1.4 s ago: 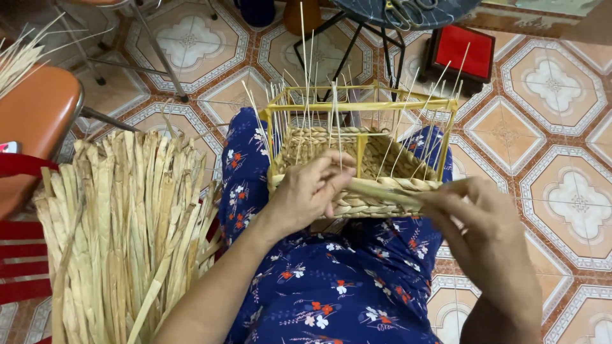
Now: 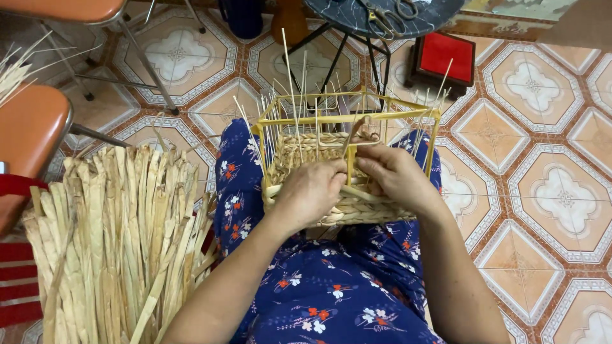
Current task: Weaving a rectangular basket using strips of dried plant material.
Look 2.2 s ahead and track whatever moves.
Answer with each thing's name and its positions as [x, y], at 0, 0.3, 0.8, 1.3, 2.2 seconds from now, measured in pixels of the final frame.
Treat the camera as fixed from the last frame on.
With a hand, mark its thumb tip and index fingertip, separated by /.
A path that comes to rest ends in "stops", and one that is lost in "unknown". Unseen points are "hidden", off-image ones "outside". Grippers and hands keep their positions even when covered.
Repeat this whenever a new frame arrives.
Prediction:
dried plant weaving strip: [356, 189] [357, 169] [407, 184] [444, 187] [390, 177]
left hand: [342, 172]/[342, 173] [334, 176]/[340, 170] [322, 167]/[325, 159] [355, 182]/[362, 172] [371, 181]/[378, 175]
right hand: [361, 162]/[354, 149] [387, 135]/[382, 136] [452, 172]/[446, 168] [447, 220]/[430, 204] [402, 174]/[401, 168]

